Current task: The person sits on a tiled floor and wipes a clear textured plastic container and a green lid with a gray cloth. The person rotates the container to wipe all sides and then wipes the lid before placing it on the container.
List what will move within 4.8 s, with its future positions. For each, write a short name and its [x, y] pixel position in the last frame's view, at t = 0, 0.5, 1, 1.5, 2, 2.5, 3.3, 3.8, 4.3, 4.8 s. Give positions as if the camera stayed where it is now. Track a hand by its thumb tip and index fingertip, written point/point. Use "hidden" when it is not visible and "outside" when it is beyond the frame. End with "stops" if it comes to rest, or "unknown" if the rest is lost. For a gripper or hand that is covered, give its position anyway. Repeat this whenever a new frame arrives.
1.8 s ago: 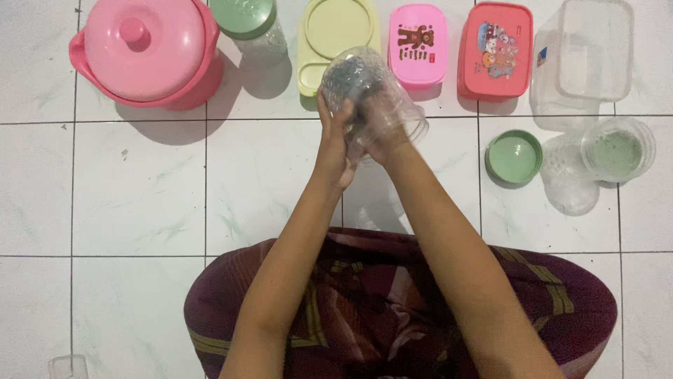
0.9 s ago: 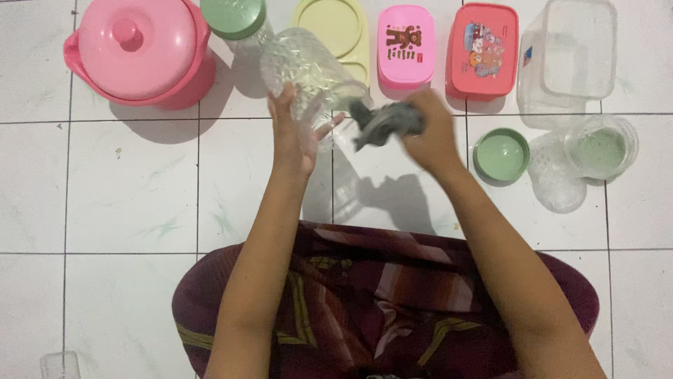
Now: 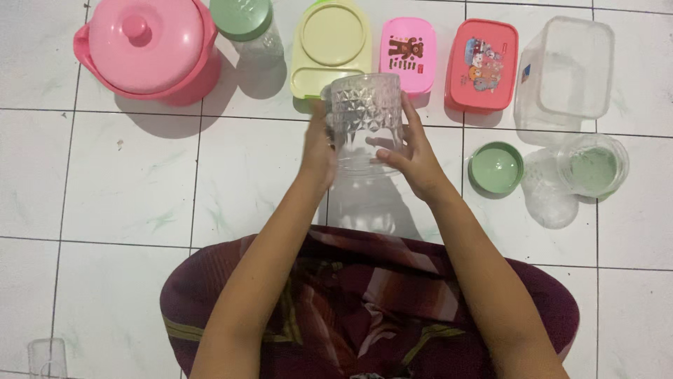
clear textured plastic jar: [367, 123] [387, 110] [396, 122] [396, 122] [389, 128] [403, 130] [385, 122] [395, 119] [394, 125] [399, 119]
gray cloth: [339, 124] [391, 123] [397, 95] [402, 84] [382, 88] [409, 108] [348, 101] [388, 121] [370, 113] [370, 110]
left hand: [316, 102]/[342, 96] [391, 167]/[383, 151] [408, 107]/[400, 81] [399, 101]/[391, 44] [373, 104]/[379, 59] [401, 121]/[408, 85] [350, 91]/[355, 84] [399, 152]/[425, 123] [363, 108]/[361, 72] [362, 114]/[361, 81]
right hand: [380, 153]/[406, 93] [402, 137]/[424, 83] [371, 168]/[414, 99] [366, 170]/[414, 107] [363, 169]/[410, 106] [372, 160]/[410, 114] [359, 174]/[411, 105] [413, 133]/[428, 102] [393, 145]/[422, 97] [419, 133]/[417, 104]

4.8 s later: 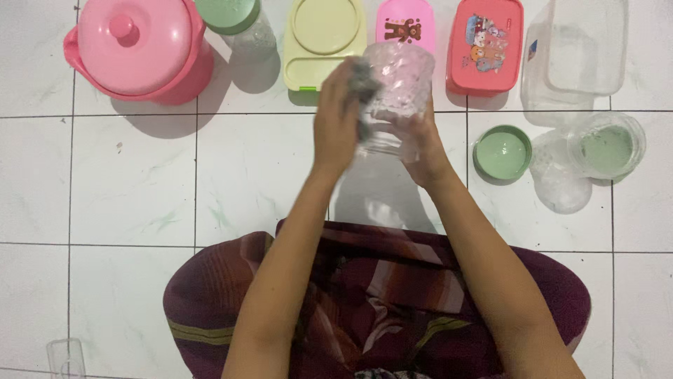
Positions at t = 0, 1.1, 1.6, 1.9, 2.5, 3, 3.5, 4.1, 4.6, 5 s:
clear textured plastic jar: [395, 101] [383, 112] [391, 109] [378, 98] [394, 102] [383, 121] [372, 103] [378, 104] [387, 109] [391, 121]
gray cloth: [364, 93] [353, 92] [363, 100] [418, 112] [355, 102] [382, 90] [430, 106] [363, 79] [338, 86] [364, 126]
left hand: [355, 98]/[352, 62] [343, 96]/[350, 67] [353, 93]/[355, 60] [409, 126]/[426, 87] [351, 95]/[349, 68] [365, 80]/[381, 50] [418, 121]/[436, 81] [416, 106]/[422, 70] [336, 72]/[333, 44] [378, 120]/[366, 93]
right hand: [416, 116]/[416, 83] [385, 130]/[416, 76] [399, 132]/[427, 76] [402, 119]/[413, 85] [413, 116]/[417, 83] [375, 158]/[415, 86] [372, 154]/[408, 91] [370, 145]/[415, 90] [391, 148]/[401, 88] [421, 146]/[381, 103]

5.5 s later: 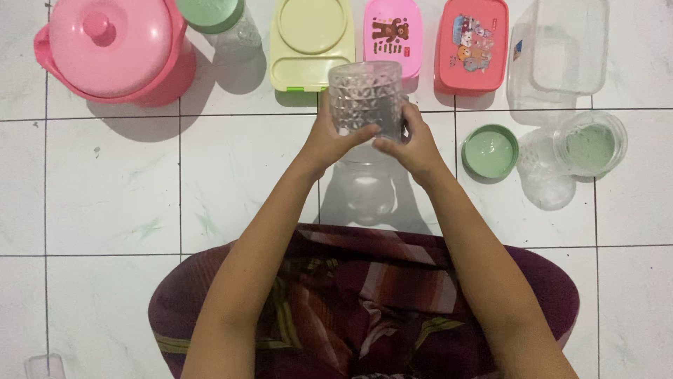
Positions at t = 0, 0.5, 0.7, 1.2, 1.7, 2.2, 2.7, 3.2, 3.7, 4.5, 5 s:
clear textured plastic jar: [366, 111] [355, 121] [362, 133] [358, 118] [343, 108] [367, 104] [347, 120] [346, 106] [361, 101] [347, 95] [377, 117]
gray cloth: [379, 118] [372, 126] [401, 118] [396, 106] [385, 108] [411, 105] [382, 143] [356, 141] [376, 120] [371, 134] [373, 124]
left hand: [374, 130]/[347, 88] [359, 130]/[342, 104] [366, 136]/[349, 112] [348, 117]/[336, 100] [328, 108]/[331, 99] [333, 105]/[313, 94] [315, 107]/[334, 108] [327, 112]/[302, 105] [359, 123]/[305, 96] [335, 107]/[329, 87] [379, 140]/[353, 109]
right hand: [377, 140]/[392, 99] [375, 147]/[370, 110] [401, 109]/[405, 82] [395, 112]/[398, 80] [391, 131]/[370, 112] [404, 128]/[402, 96] [366, 159]/[376, 131] [363, 174]/[353, 133] [365, 160]/[359, 124] [366, 171]/[340, 142] [367, 148]/[357, 129]

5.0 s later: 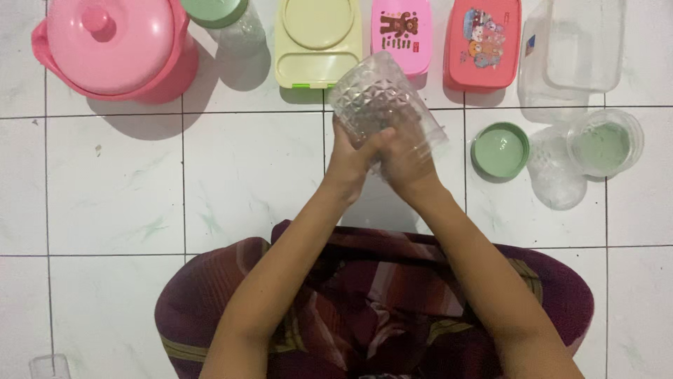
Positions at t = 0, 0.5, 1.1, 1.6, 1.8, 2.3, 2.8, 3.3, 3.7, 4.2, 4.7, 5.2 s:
clear textured plastic jar: [385, 111] [395, 121] [345, 88] [383, 82] [350, 90] [363, 108] [382, 126] [367, 112] [367, 137] [371, 135] [391, 137] [352, 106]
gray cloth: [381, 118] [384, 121] [389, 127] [382, 134] [369, 155] [413, 107] [432, 110] [393, 116] [399, 116] [406, 125] [429, 116] [373, 118]
left hand: [388, 136]/[360, 102] [380, 143]/[383, 102] [339, 126]/[328, 77] [372, 125]/[343, 83] [356, 112]/[320, 82] [366, 128]/[333, 91] [385, 174]/[359, 87] [376, 157]/[343, 78] [367, 159]/[372, 96] [365, 164]/[381, 105] [381, 185]/[372, 96] [350, 118]/[326, 84]
right hand: [374, 143]/[364, 123] [382, 155]/[377, 127] [434, 132]/[386, 94] [380, 150]/[368, 116] [368, 173]/[354, 128] [397, 119]/[400, 85] [436, 93]/[421, 70] [392, 124]/[383, 96] [379, 137]/[387, 89] [398, 122]/[403, 84] [436, 100]/[416, 79] [356, 153]/[348, 122]

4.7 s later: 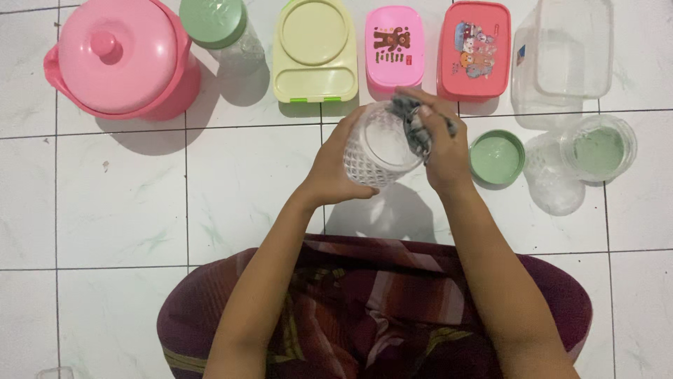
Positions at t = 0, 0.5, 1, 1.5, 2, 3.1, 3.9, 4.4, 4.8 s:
clear textured plastic jar: [383, 145] [346, 117] [348, 125] [362, 117] [353, 120] [322, 112] [327, 125] [357, 133] [360, 138]
gray cloth: [416, 124] [364, 128] [369, 121] [367, 140] [361, 128] [338, 142] [364, 136] [352, 127] [397, 110]
left hand: [374, 192]/[363, 107] [344, 128]/[321, 97] [358, 132]/[317, 97] [319, 124]/[361, 107] [342, 123]/[331, 93] [303, 115]/[295, 93] [303, 132]/[318, 103] [362, 173]/[335, 103] [369, 172]/[364, 112]
right hand: [422, 109]/[403, 90] [348, 161]/[339, 132] [362, 142]/[361, 109] [394, 123]/[370, 120] [353, 166]/[335, 133] [335, 178]/[317, 162] [381, 139]/[368, 132] [364, 159]/[344, 131] [402, 118]/[401, 90]

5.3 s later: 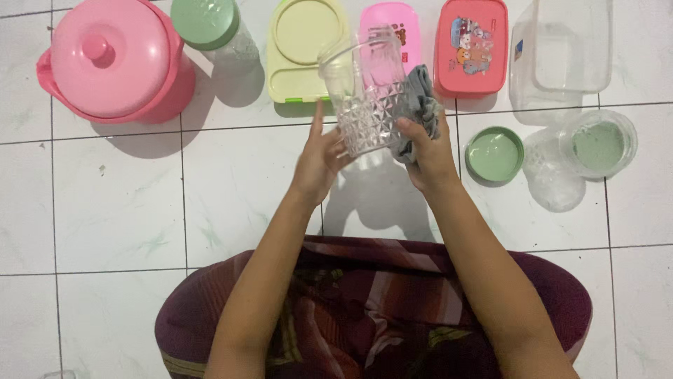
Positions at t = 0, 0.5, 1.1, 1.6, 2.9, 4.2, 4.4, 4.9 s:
clear textured plastic jar: [368, 93] [356, 117] [374, 122] [383, 135] [361, 135] [363, 154] [339, 116] [337, 114]
gray cloth: [415, 111] [370, 110] [372, 119] [412, 115] [391, 107] [389, 108] [349, 123] [378, 111]
left hand: [336, 127]/[323, 101] [355, 130]/[342, 102] [373, 156]/[345, 103] [364, 156]/[360, 113] [376, 158]/[324, 91] [374, 187]/[362, 127] [357, 155]/[307, 87] [335, 122]/[330, 106]
right hand: [398, 125]/[408, 92] [374, 138]/[380, 96] [355, 157]/[339, 132] [436, 107]/[423, 87] [393, 141]/[382, 104] [370, 145]/[357, 117] [354, 159]/[338, 135] [398, 131]/[392, 101]

